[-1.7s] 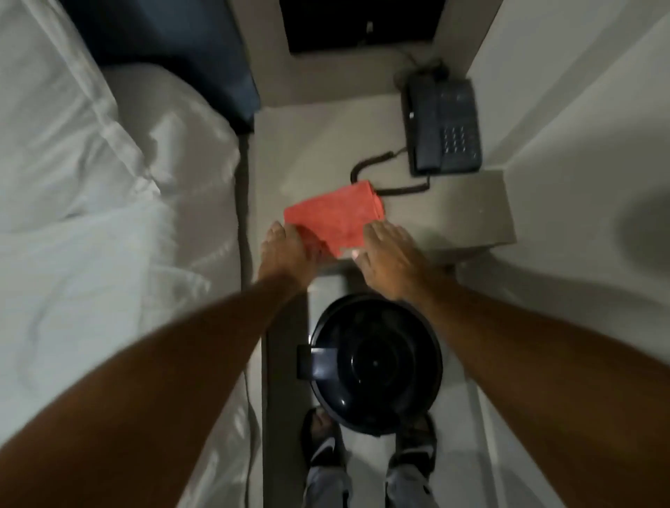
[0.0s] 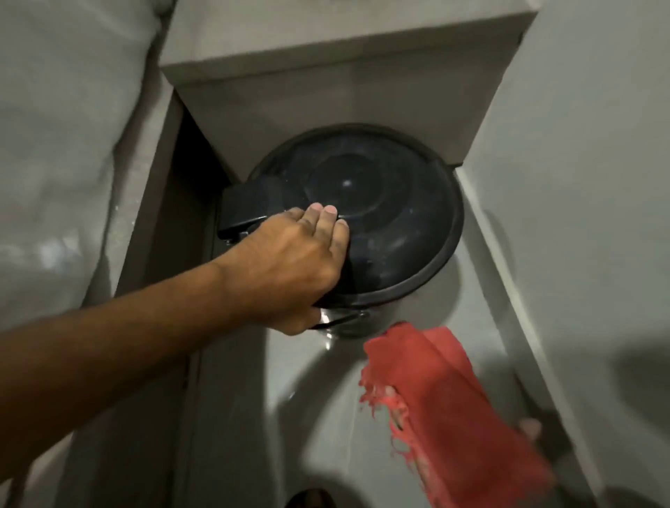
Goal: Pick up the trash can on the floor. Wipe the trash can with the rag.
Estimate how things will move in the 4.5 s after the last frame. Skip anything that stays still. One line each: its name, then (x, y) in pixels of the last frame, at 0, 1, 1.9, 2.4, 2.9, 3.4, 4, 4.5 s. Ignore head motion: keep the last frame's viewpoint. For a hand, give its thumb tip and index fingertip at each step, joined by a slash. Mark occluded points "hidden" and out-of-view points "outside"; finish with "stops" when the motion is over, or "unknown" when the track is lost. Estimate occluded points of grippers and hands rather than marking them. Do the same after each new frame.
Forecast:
red rag: (450, 414) (367, 273) (376, 288) (371, 298) (313, 280) (353, 358) (443, 343) (443, 351)
black pedal trash can: (351, 225) (353, 221) (332, 233) (324, 232) (308, 220) (343, 246) (353, 242) (356, 248)
left hand: (315, 299)/(326, 216) (347, 180)/(337, 142) (295, 194)/(306, 125) (259, 209)/(309, 138) (218, 227)/(234, 154) (304, 308)/(299, 227) (389, 302)/(386, 195) (343, 329)/(356, 208)
right hand: (370, 369)/(390, 382) (330, 313)/(329, 282) (413, 265)/(422, 254) (389, 278)/(408, 257) (292, 320)/(294, 286) (349, 348)/(398, 304) (473, 333)/(454, 323) (464, 340)/(453, 328)

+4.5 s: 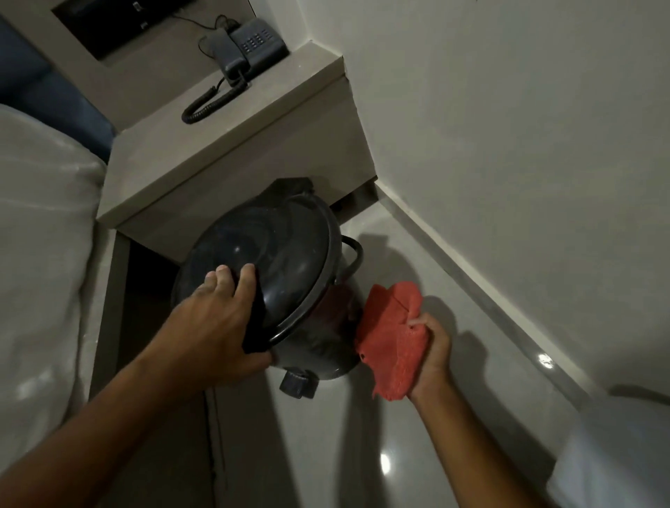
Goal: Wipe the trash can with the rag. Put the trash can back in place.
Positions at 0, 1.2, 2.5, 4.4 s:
red rag: (392, 338) (301, 256) (345, 313) hidden
black pedal trash can: (274, 285) (277, 262) (286, 261) (245, 207)
left hand: (279, 355)/(251, 255) (250, 213)/(236, 209) (262, 206)/(252, 194) unknown
right hand: (404, 321)/(388, 315) (238, 270)/(252, 234) (357, 266)/(348, 277) unknown

